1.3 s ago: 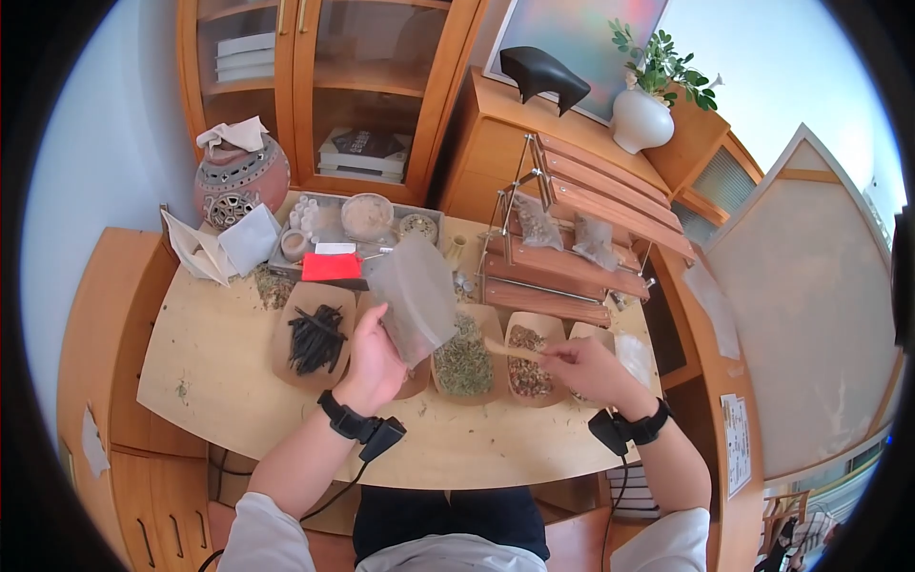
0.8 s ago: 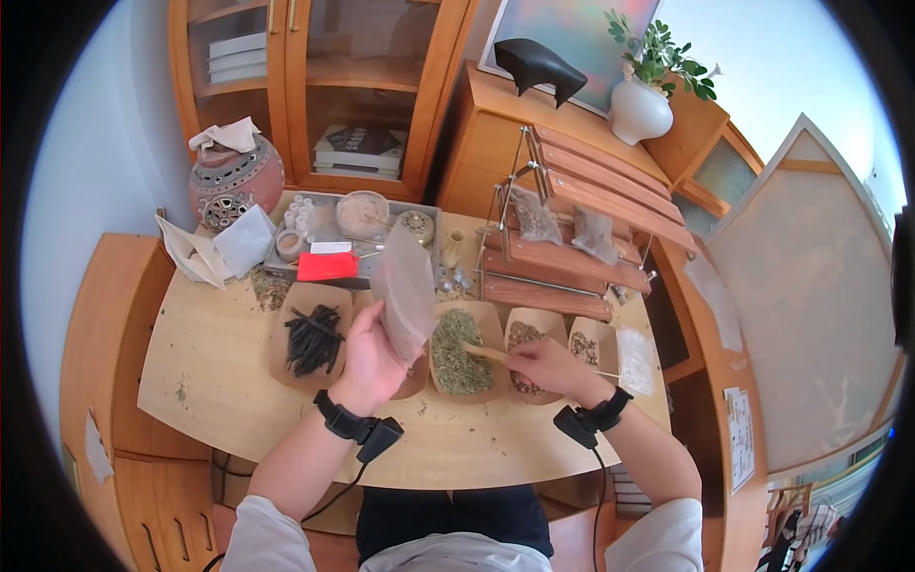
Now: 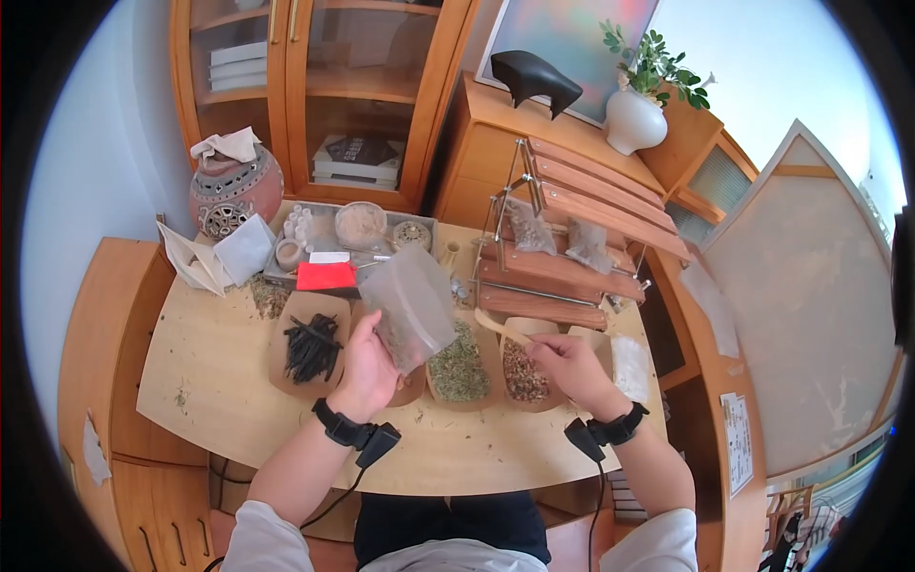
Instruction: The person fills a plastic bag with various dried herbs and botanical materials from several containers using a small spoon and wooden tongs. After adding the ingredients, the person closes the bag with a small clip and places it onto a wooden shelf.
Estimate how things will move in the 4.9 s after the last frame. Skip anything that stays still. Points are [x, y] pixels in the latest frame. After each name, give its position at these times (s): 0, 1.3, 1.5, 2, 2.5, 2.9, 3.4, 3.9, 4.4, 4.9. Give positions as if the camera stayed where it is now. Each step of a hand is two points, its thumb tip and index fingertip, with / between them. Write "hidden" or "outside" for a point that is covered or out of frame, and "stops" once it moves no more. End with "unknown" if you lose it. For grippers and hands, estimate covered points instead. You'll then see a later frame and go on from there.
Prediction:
wooden tongs: [506, 330] [503, 347] [492, 359] [482, 359] [502, 328] [485, 309] [485, 271] [481, 275] [481, 280] [464, 306]
left hand: [378, 310]/[402, 299] [377, 309]/[401, 297] [378, 308]/[401, 297] [378, 309]/[401, 297] [382, 311]/[404, 302] [389, 313]/[413, 304] [384, 313]/[415, 303] [386, 308]/[408, 290] [361, 298]/[386, 283] [362, 298]/[404, 290]
right hand: [530, 348]/[523, 347] [522, 358]/[521, 353] [514, 363]/[512, 358] [497, 372]/[495, 361] [528, 351]/[525, 337] [518, 334]/[511, 325] [487, 310]/[489, 304] [472, 310]/[474, 306] [473, 310]/[471, 313] [460, 333]/[462, 329]

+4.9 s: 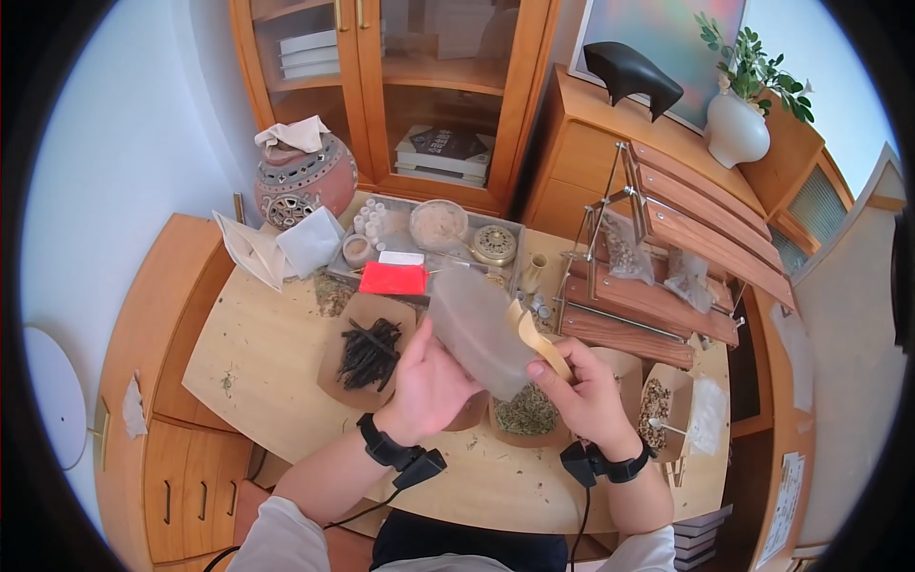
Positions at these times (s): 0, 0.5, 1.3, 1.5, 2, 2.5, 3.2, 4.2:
translucent plastic zip bag: [479, 330] [484, 351] [467, 338] [460, 326] [481, 333] stops
wooden tongs: [539, 340] [541, 335] [569, 310] [543, 377] [556, 390] [553, 390] [559, 404] [554, 383]
left hand: [424, 315]/[474, 308] [446, 327]/[480, 320] [437, 329]/[472, 320] [428, 331]/[456, 315] [440, 331]/[462, 307] [445, 333]/[469, 313] [447, 333]/[471, 312] [445, 329]/[476, 319]
right hand: [529, 371]/[533, 366] [529, 376]/[536, 365] [579, 352]/[571, 348] [573, 388]/[575, 379] [582, 399]/[584, 386] [570, 400]/[575, 392] [576, 423]/[586, 422] [572, 399]/[575, 389]

